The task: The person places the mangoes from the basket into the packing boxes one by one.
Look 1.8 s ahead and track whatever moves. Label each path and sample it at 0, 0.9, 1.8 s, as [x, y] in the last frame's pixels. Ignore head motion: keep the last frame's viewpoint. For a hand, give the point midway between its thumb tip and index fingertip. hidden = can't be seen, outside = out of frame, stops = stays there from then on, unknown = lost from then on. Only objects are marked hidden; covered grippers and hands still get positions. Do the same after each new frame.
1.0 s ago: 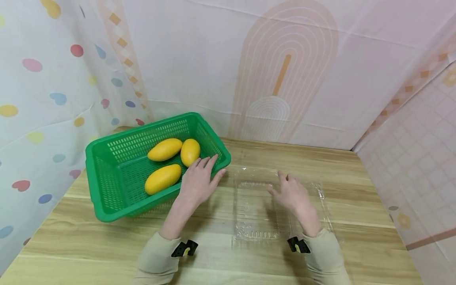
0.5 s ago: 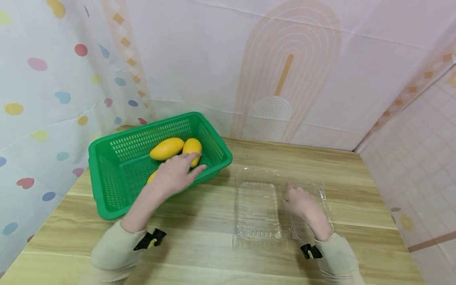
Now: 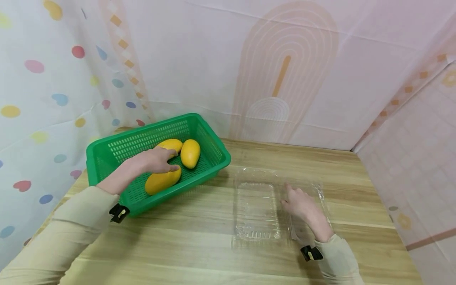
yellow mango: [163, 180] [165, 181] [178, 165]
left hand: [170, 161] [163, 176] [180, 157]

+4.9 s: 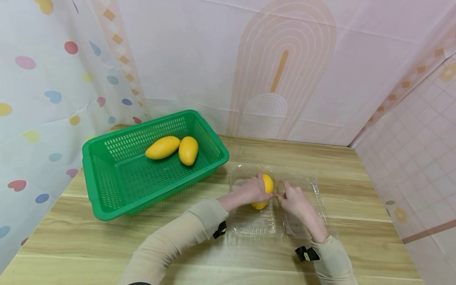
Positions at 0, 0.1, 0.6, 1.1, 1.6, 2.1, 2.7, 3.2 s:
left hand: [255, 185] [255, 185] [255, 183] [255, 183] [249, 169] [218, 139] [187, 134] [186, 138]

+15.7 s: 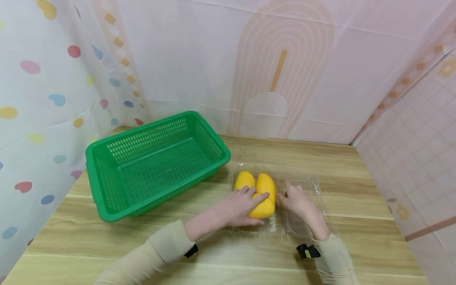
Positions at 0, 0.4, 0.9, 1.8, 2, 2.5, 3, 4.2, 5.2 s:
yellow mango: [256, 208] [258, 214] [258, 217] stops
clear plastic clamshell box: [279, 203] [279, 203] [279, 203] [279, 203] [279, 203] [279, 203] [279, 203] [280, 204] [273, 196]
left hand: [256, 207] [258, 214] [260, 218] [256, 210] [249, 199] [224, 185] [222, 188] stops
right hand: [268, 185] [268, 186] [268, 186] [268, 186] [268, 186] [268, 185] [283, 184] [314, 194] [307, 163]

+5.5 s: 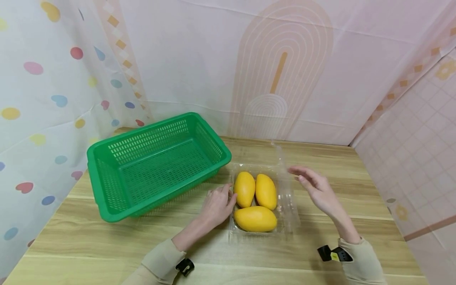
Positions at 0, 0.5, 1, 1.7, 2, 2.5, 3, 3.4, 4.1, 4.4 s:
left hand: [224, 190] [223, 186] [228, 188] [226, 184] [223, 174] [223, 167] [227, 166] [227, 167] [225, 168] [224, 173]
right hand: [283, 171] [258, 185] [252, 191] [259, 186] stops

